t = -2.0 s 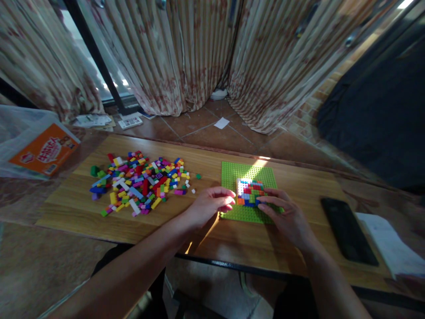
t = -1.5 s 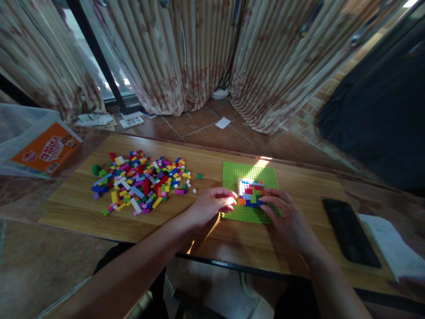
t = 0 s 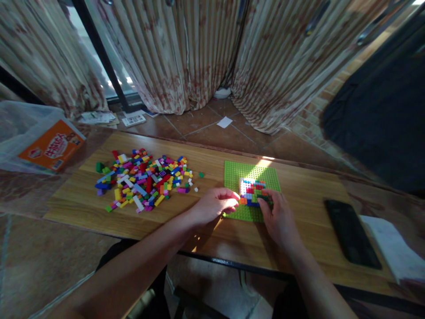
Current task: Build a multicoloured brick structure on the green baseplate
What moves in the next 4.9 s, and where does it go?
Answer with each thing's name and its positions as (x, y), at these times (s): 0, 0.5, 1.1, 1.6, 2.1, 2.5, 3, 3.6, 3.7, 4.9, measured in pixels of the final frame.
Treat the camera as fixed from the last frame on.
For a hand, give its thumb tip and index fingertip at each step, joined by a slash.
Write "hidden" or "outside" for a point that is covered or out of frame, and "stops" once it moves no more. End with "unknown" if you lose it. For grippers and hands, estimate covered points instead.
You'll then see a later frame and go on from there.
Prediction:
small yellow brick: hidden hidden hidden hidden hidden hidden hidden (195, 170) (202, 170) (235, 190)
small red brick: hidden hidden hidden hidden hidden hidden hidden (197, 166) (206, 166) (231, 189)
left hand: (241, 203)/(241, 203) (227, 189)/(228, 187) (188, 178)/(198, 177) (168, 181)/(183, 180) (165, 175)/(179, 172) (168, 172)/(176, 168) (174, 176)/(181, 172) (195, 172)/(203, 165) (202, 173)/(209, 164) (238, 199)/(240, 190)
right hand: (259, 198)/(261, 193) (272, 193)/(265, 190) (262, 195)/(261, 189) (260, 197)/(260, 190) (258, 197)/(260, 190) (257, 199)/(259, 190) (257, 199)/(259, 190) (261, 195)/(262, 188) (263, 194)/(264, 187) (239, 202)/(238, 194)

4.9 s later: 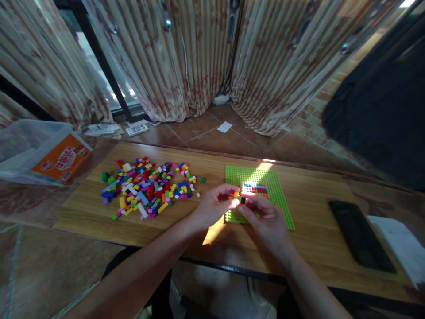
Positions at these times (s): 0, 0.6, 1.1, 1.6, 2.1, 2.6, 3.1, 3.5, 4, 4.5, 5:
small black brick: (243, 200) (244, 202) (249, 202) (276, 194) (271, 198) (254, 206) (255, 205) (255, 205) (256, 206) (256, 207) hidden
small lime green brick: hidden (241, 202) (240, 202) (235, 196) (236, 198) (236, 198) (235, 197) (235, 197) (235, 198) (237, 201) (241, 204)
left hand: (239, 203)/(241, 194) (243, 210)/(243, 199) (240, 206)/(241, 195) (237, 202)/(236, 191) (236, 204)/(238, 193) (236, 204)/(238, 193) (236, 204)/(237, 193) (235, 204)/(237, 194) (235, 204)/(237, 194) (236, 209)/(241, 196) (242, 213)/(246, 201)
right hand: (240, 207)/(239, 199) (243, 207)/(244, 205) (251, 203)/(250, 197) (275, 196)/(273, 190) (272, 200)/(269, 196) (258, 206)/(256, 204) (259, 208)/(257, 206) (258, 207)/(257, 206) (259, 208)/(258, 208) (260, 208)/(257, 210) (246, 208)/(243, 205)

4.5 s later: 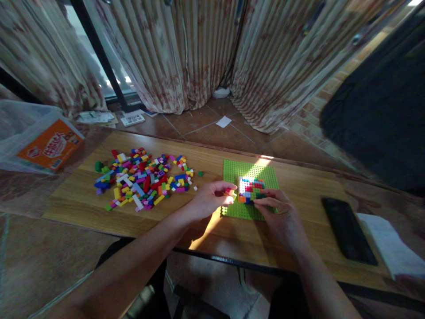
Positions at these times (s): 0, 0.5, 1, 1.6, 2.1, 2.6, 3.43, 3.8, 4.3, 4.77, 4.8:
small lime green brick: (234, 195) (238, 198) (239, 198) (243, 199) (260, 196) (252, 198) hidden hidden hidden hidden hidden
small yellow brick: (232, 192) (236, 194) (238, 196) (237, 194) (231, 190) (231, 190) (233, 194) (233, 196) (235, 197) (237, 199) (238, 199)
small red brick: (228, 191) (231, 194) (233, 202) (233, 200) (227, 195) (228, 196) (229, 201) (229, 203) stops
left hand: (233, 202)/(238, 191) (238, 207)/(243, 196) (242, 197)/(242, 198) (237, 194)/(239, 192) (231, 189)/(234, 188) (232, 190)/(234, 189) unknown
right hand: (256, 203)/(253, 204) (243, 202)/(240, 199) (241, 201)/(239, 203) (247, 201)/(244, 195) (262, 199)/(261, 196) (253, 201)/(251, 200) (234, 209)/(229, 206) (240, 201)/(236, 195) (240, 201)/(237, 204) (242, 201)/(239, 206) (243, 201)/(241, 205)

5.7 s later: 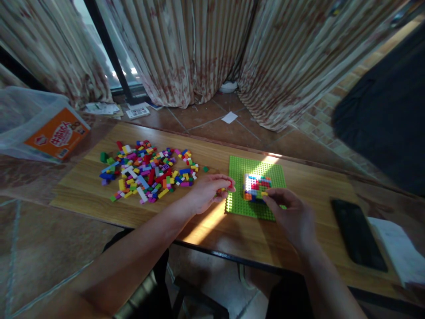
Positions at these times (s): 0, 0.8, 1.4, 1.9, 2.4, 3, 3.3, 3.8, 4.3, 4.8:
small yellow brick: (264, 194) (255, 199) (256, 199) (255, 199) (255, 198) (255, 197) hidden hidden hidden hidden
small red brick: (226, 188) hidden hidden hidden hidden hidden (233, 189) (234, 190) (238, 193) (243, 195)
left hand: (232, 185)/(234, 185) (236, 186)/(235, 189) (237, 187)/(236, 190) (238, 188)/(236, 191) (237, 189)/(236, 192) (238, 188)/(239, 190) (235, 188)/(240, 189) (235, 191)/(240, 189) (238, 196)/(244, 193) (244, 200)/(247, 196)
right hand: (263, 197)/(265, 195) (255, 203)/(255, 204) (257, 203)/(256, 204) (255, 202)/(254, 199) (257, 201)/(254, 199) (263, 198)/(260, 194) (258, 194)/(262, 186) (256, 192)/(261, 183) (247, 201)/(246, 189) (244, 202)/(242, 196)

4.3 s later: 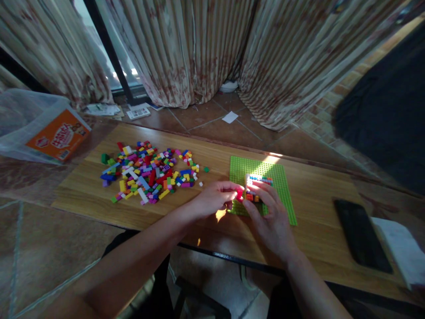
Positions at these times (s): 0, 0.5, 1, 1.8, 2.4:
small red brick: (240, 193) (245, 195) (245, 196) (254, 197) (255, 197)
left hand: (239, 197)/(245, 194) (246, 201)/(249, 197) (247, 201)/(247, 198) (210, 175)/(215, 174) (218, 178)/(221, 180)
right hand: (248, 201)/(247, 189) (245, 202)/(243, 196) (244, 205)/(243, 198) (255, 200)/(254, 196) (259, 197)/(259, 190)

